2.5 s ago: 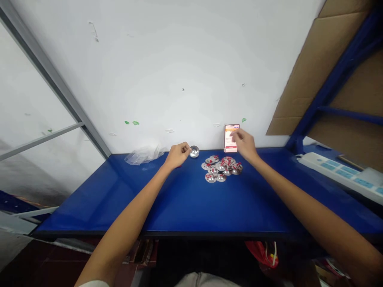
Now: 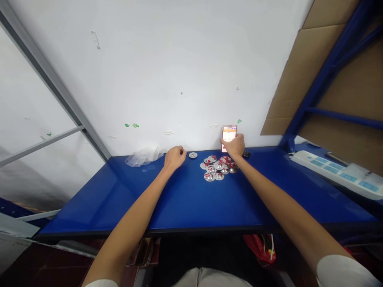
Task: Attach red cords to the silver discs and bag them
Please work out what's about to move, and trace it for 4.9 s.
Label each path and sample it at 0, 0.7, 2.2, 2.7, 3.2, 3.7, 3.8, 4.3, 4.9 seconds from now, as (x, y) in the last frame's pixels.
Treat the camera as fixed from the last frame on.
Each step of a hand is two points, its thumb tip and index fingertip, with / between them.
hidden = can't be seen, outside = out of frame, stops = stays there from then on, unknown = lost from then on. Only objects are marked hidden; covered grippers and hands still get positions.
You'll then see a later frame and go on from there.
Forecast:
silver disc: hidden hidden (206, 160) (206, 160) (203, 158) (194, 154) (191, 151) (191, 152) hidden
left hand: (184, 151)/(184, 154) (183, 151)/(184, 154) (193, 159)/(198, 161) (196, 159)/(199, 161) (204, 156)/(204, 158) (193, 153)/(195, 154) (189, 150)/(191, 151) (190, 150)/(188, 153) (198, 160)/(198, 156)
right hand: (221, 140)/(235, 136) (221, 140)/(235, 136) (210, 159)/(206, 161) (209, 160)/(209, 161) (207, 159)/(207, 157) (208, 159)/(207, 157) (208, 158)/(208, 156) (208, 159)/(208, 158) (202, 161)/(202, 160)

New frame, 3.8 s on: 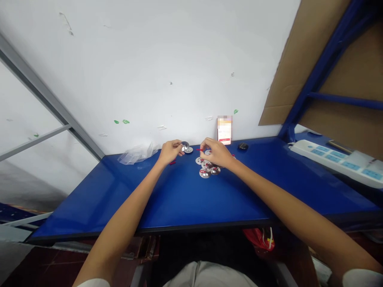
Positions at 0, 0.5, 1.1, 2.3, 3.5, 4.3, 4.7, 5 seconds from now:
silver disc: (199, 160) (199, 160) (199, 160) (199, 160) (192, 158) (197, 151) (197, 154) (195, 155)
red cord: (202, 151) (200, 151) (193, 155) (173, 161) hidden (169, 162) hidden hidden
left hand: (183, 145)/(185, 146) (185, 145)/(183, 148) (191, 155)/(193, 151) (174, 165)/(174, 161) (195, 156)/(196, 156) (174, 152)/(176, 151) (168, 162)/(168, 163) (179, 152)/(180, 153)
right hand: (203, 153)/(203, 150) (203, 153)/(202, 152) (197, 155)/(197, 155) (202, 157)/(201, 158) (195, 155)/(198, 156) (196, 158)/(195, 147) (196, 161)/(193, 150) (194, 163)/(191, 151)

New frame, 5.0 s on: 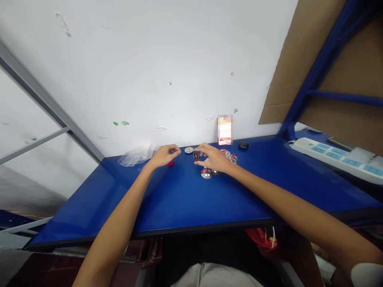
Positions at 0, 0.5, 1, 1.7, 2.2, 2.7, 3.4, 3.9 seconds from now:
silver disc: (196, 155) (193, 149) (189, 149) (190, 148) (190, 148) (190, 148) hidden hidden
silver disc: hidden hidden hidden (206, 163) (206, 163) (197, 154) (195, 151) (197, 151)
left hand: (180, 153)/(181, 154) (191, 151)/(189, 153) (187, 149)/(187, 152) (190, 152)/(192, 153) (191, 158)/(195, 159) (199, 156)/(199, 156) (197, 155)/(194, 156) (191, 154)/(190, 155)
right hand: (195, 163)/(192, 152) (199, 148)/(197, 145) (206, 147)/(202, 147) (208, 150)/(203, 150) (209, 163)/(205, 165) (199, 152)/(200, 151) (197, 161)/(192, 147) (197, 160)/(195, 149)

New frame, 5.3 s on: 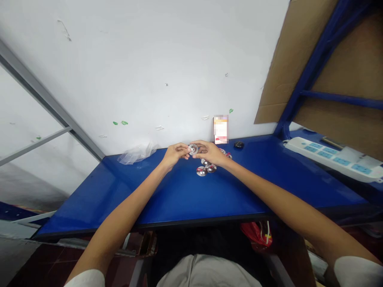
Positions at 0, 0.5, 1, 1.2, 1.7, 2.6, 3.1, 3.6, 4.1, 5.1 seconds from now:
silver disc: hidden (205, 160) (205, 160) (205, 160) (204, 158) (193, 156) (197, 149) (196, 150) (192, 152) (186, 148)
left hand: (192, 149)/(189, 149) (185, 147)/(182, 149) (186, 151)/(185, 156) (189, 152)/(188, 157) (195, 157)/(195, 159) (193, 156)/(193, 157) (177, 157)/(176, 155) (166, 158)/(166, 159) (193, 155)/(191, 155) (185, 148)/(183, 149)
right hand: (193, 158)/(190, 144) (204, 149)/(198, 145) (207, 159)/(201, 158) (207, 160)/(204, 163) (202, 153)/(201, 154) (193, 165)/(188, 152) (195, 157)/(195, 146) (194, 158)/(194, 148) (192, 161)/(189, 150) (205, 149)/(200, 148)

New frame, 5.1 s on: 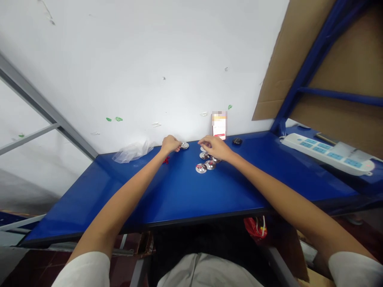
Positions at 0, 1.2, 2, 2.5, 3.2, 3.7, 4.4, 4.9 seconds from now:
silver disc: hidden (204, 156) (190, 151) (165, 158) (184, 145) (185, 145) (185, 145) hidden
silver disc: (201, 168) (201, 168) (201, 168) (201, 168) (201, 168) (201, 168) (200, 168) (190, 151)
red cord: hidden hidden (193, 148) (204, 157) (203, 157) (191, 153) hidden hidden
left hand: (183, 145)/(181, 146) (197, 162)/(199, 165) (188, 151)/(187, 153) (161, 158)/(160, 161) (184, 143)/(179, 146) (190, 152)/(190, 152) (166, 151)/(162, 156) (192, 153)/(190, 152)
right hand: (203, 146)/(198, 145) (205, 159)/(202, 158) (193, 150)/(190, 148) (206, 157)/(204, 158) (206, 157)/(204, 158) (193, 155)/(192, 153) (200, 170)/(199, 169) (191, 150)/(192, 148)

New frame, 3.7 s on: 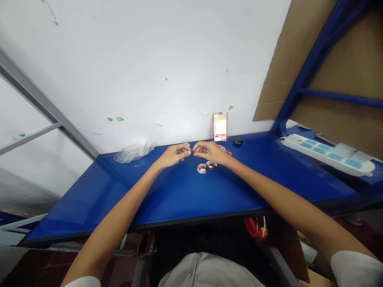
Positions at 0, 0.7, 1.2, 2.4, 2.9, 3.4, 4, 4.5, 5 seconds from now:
silver disc: (202, 168) (202, 168) (192, 151) (188, 147) (183, 142) hidden hidden hidden hidden
silver disc: (211, 165) (211, 165) (211, 165) (211, 165) (211, 165) (211, 165) (209, 164) (194, 147) (197, 151)
left hand: (191, 152)/(192, 152) (167, 151)/(163, 156) (194, 153)/(192, 152) (185, 149)/(186, 150) (183, 143)/(181, 148) (189, 145)/(189, 146) (191, 152)/(194, 155) (197, 149)/(197, 151) (196, 153)/(194, 158)
right hand: (195, 155)/(194, 153) (202, 170)/(201, 169) (193, 150)/(193, 148) (190, 156)/(187, 148) (201, 142)/(198, 144) (199, 145)/(196, 149) (210, 167)/(211, 166) (195, 151)/(196, 150) (194, 159)/(190, 147)

